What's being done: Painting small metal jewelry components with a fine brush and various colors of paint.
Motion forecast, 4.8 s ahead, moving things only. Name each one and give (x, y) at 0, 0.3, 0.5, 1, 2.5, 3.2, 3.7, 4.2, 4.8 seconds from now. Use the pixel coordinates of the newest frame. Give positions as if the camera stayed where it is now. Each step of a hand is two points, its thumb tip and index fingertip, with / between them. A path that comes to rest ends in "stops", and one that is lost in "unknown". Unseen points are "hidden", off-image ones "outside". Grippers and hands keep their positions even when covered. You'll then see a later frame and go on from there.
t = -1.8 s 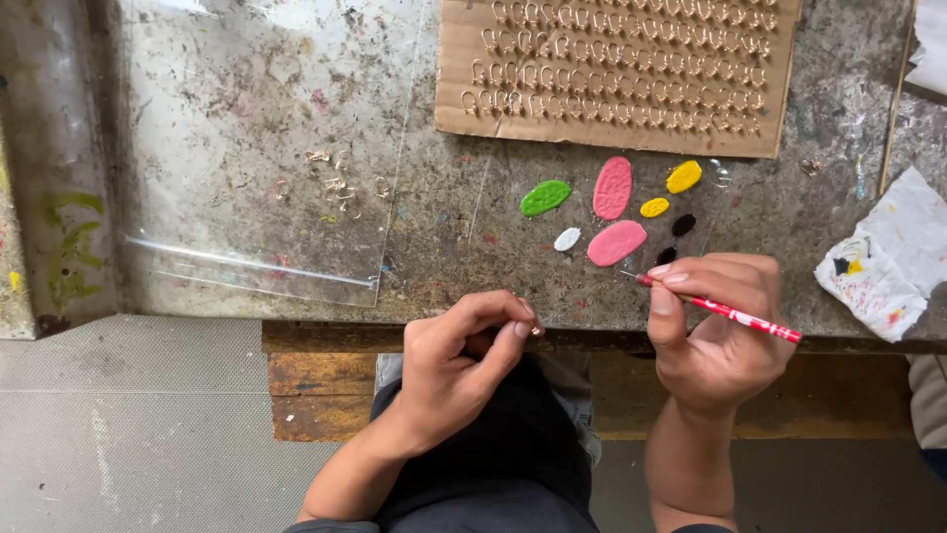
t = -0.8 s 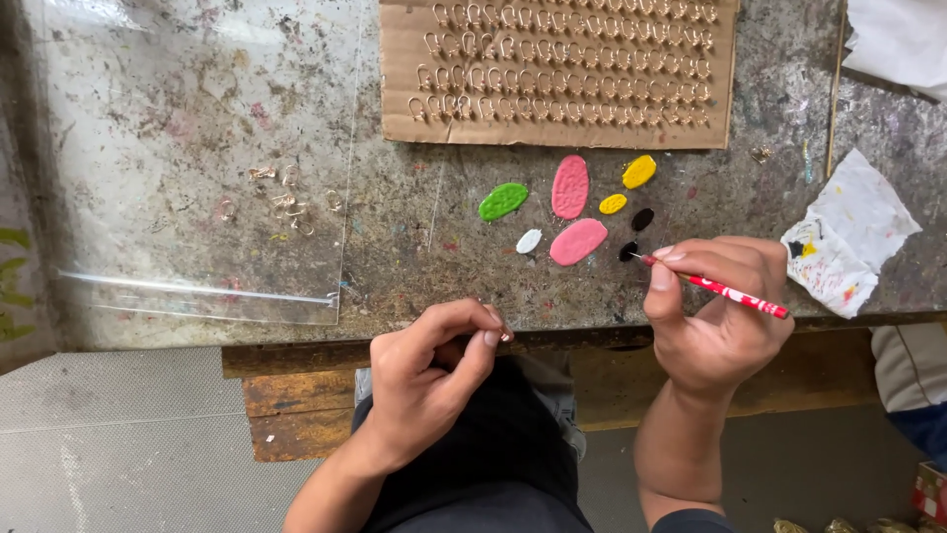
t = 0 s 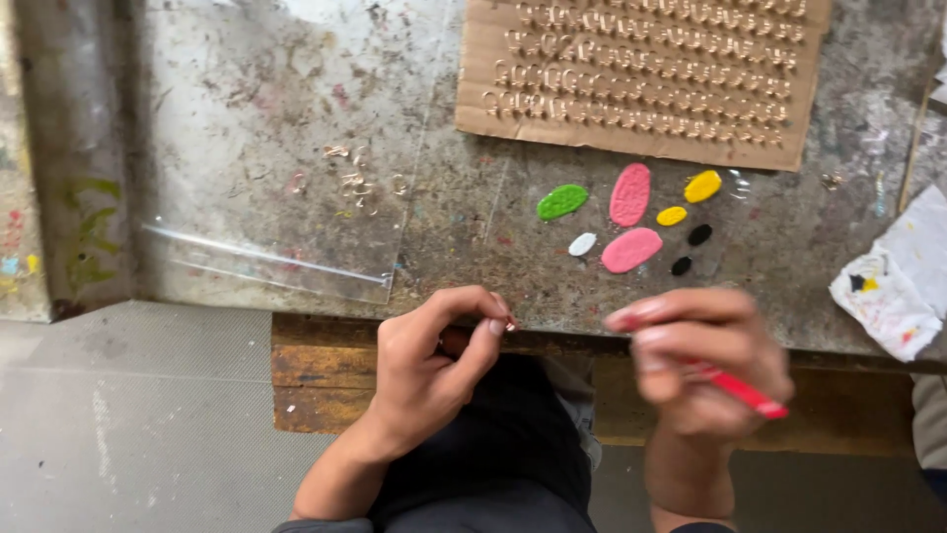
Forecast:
red and white fine paintbrush: (707, 372) (604, 376) (602, 372) (596, 369) (594, 372) stops
right hand: (646, 367)/(648, 343) (539, 343)/(555, 349) (540, 340)/(554, 345) (535, 341)/(548, 344) (536, 345)/(547, 346) (533, 349)/(543, 348) (534, 348)/(542, 350) (533, 350)/(541, 348) (535, 354)/(550, 353)

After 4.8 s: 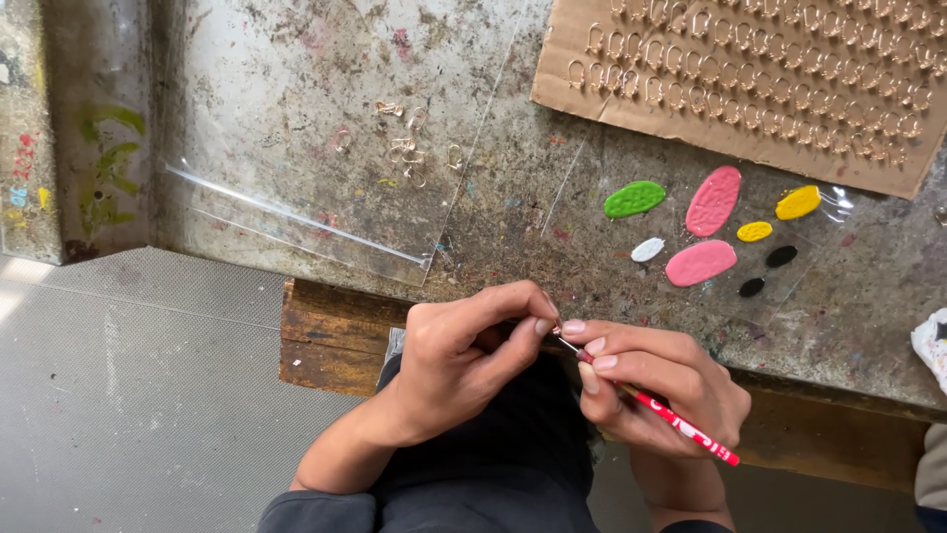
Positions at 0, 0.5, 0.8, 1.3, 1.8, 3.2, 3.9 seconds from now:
red and white fine paintbrush: (653, 403) (708, 432) (673, 432) (654, 405) (649, 404) (715, 440) (927, 448)
right hand: (589, 368)/(604, 369) (655, 375)/(673, 397) (605, 381)/(622, 388) (592, 364)/(599, 368) (587, 360)/(597, 366) (657, 379)/(678, 402) outside/(917, 437)

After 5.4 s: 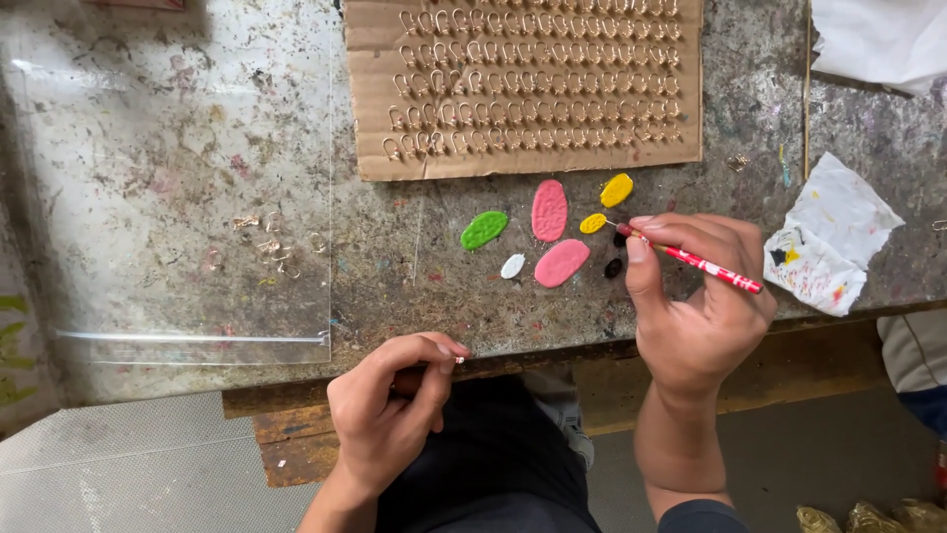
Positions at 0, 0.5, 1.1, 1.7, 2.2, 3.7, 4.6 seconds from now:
red and white fine paintbrush: (688, 258) (685, 322) (539, 394) (533, 393) (532, 394) (530, 392) (671, 317)
right hand: (638, 228)/(646, 235) (625, 309)/(635, 301) (484, 372)/(492, 373) (479, 370)/(488, 373) (478, 375)/(487, 375) (479, 374)/(491, 374) (623, 287)/(645, 291)

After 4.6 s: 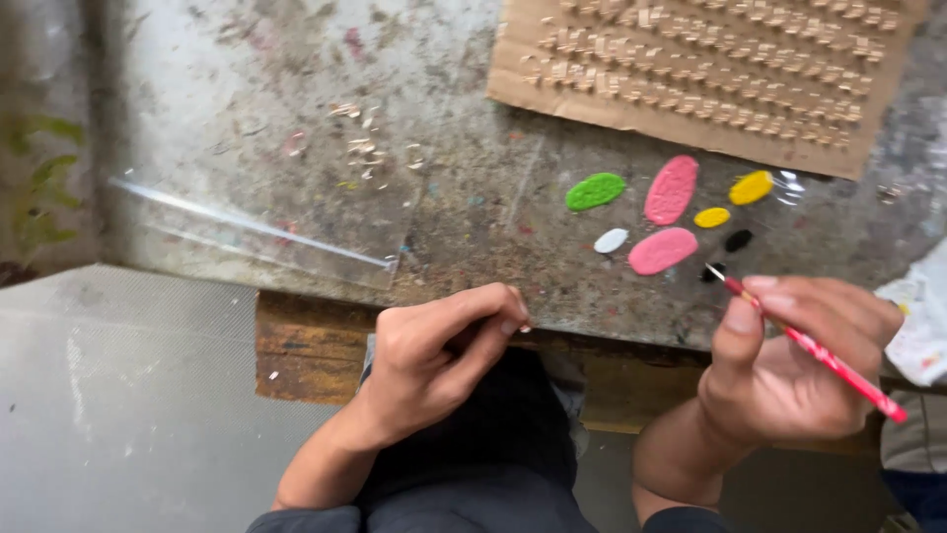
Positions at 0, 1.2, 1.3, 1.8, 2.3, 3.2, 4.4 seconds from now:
red and white fine paintbrush: (806, 342) (809, 294) (828, 311) (621, 391) (614, 386) stops
right hand: (758, 295)/(777, 305) (764, 247)/(777, 256) (777, 266)/(797, 274) (561, 358)/(581, 359) stops

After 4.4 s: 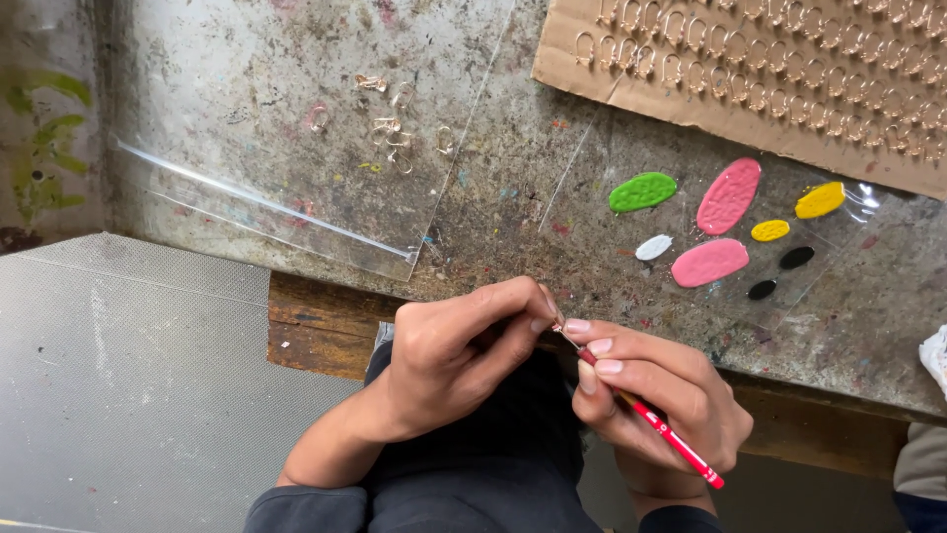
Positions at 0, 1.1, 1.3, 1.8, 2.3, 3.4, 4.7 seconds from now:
red and white fine paintbrush: (644, 412) (642, 411) (644, 411) (651, 415) (769, 451) (926, 476) (684, 416)
left hand: (538, 319)/(543, 313) (534, 319)/(542, 314) (536, 319)/(542, 316) (535, 322)/(543, 315) (534, 328)/(543, 325) (544, 334)/(549, 334) (550, 322)/(557, 333)
right hand: (587, 372)/(606, 372) (585, 369)/(605, 371) (588, 369)/(606, 372) (592, 371)/(613, 375) (739, 393)/(761, 406) (883, 414)/(915, 419) (587, 367)/(610, 381)

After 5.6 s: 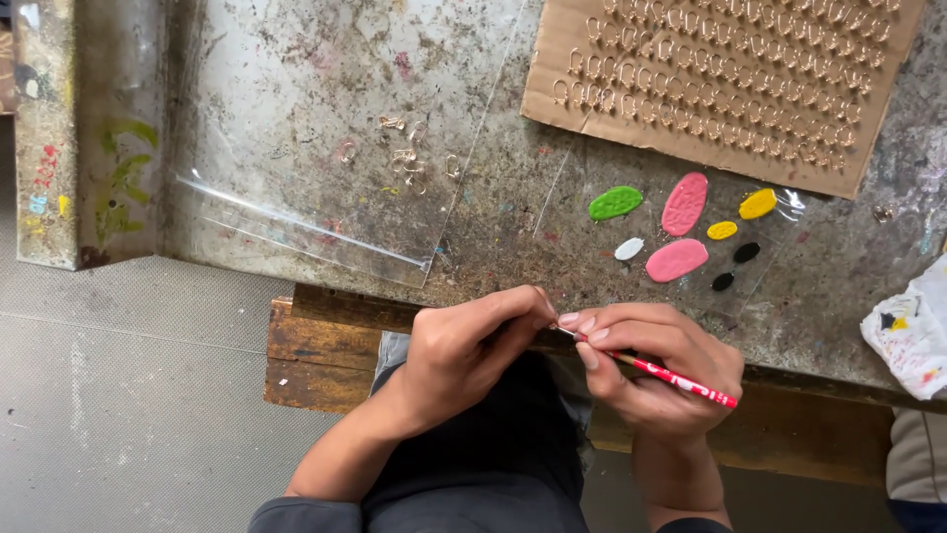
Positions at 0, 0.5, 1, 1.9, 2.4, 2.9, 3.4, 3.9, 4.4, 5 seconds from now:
red and white fine paintbrush: (651, 369) (669, 374) (842, 452) (790, 425) (794, 428) (803, 436) (797, 433) (792, 431) (794, 430) (842, 442)
small gold earring component: (552, 324) (554, 326) (613, 164) outside outside outside outside hidden hidden hidden
small bunch of gold earring components: (410, 166) (410, 166) (410, 166) (410, 166) (410, 166) (410, 166) (455, 209) (502, 255) (527, 270) (547, 270)
left hand: (542, 315)/(552, 315) (543, 318)/(554, 318) (541, 293)/(568, 309) outside outside outside (386, 209)/(426, 175) (462, 264)/(502, 247) (514, 277)/(520, 291) (559, 361)/(557, 368)
right hand: (573, 337)/(594, 341) (591, 340)/(608, 340) (816, 406)/(821, 406) (759, 374)/(774, 389) (763, 374)/(775, 386) (779, 379)/(786, 389) (774, 376)/(781, 385) (768, 373)/(780, 384) (772, 373)/(782, 384) (836, 392)/(840, 402)

